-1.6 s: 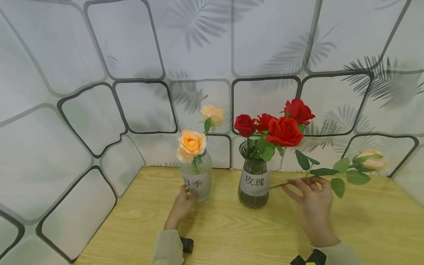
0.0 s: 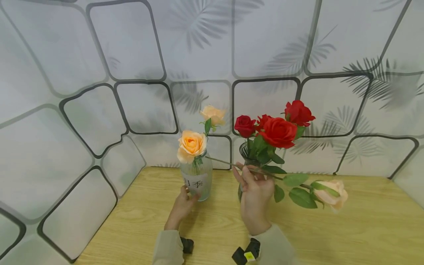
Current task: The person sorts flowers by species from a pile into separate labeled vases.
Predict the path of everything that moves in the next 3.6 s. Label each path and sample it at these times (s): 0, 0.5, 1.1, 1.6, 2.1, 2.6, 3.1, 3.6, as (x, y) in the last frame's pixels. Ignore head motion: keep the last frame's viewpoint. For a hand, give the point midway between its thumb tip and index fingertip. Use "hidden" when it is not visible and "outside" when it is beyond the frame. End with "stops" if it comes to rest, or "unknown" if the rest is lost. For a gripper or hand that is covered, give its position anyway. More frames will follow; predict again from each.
pale peach rose with leafy stem: (298, 184) (271, 182) (241, 131) (237, 118) (224, 119) (218, 125) (214, 125) hidden
right hand: (244, 165) (225, 164) (210, 145) (213, 137) (208, 146) (202, 151) (202, 152) unknown

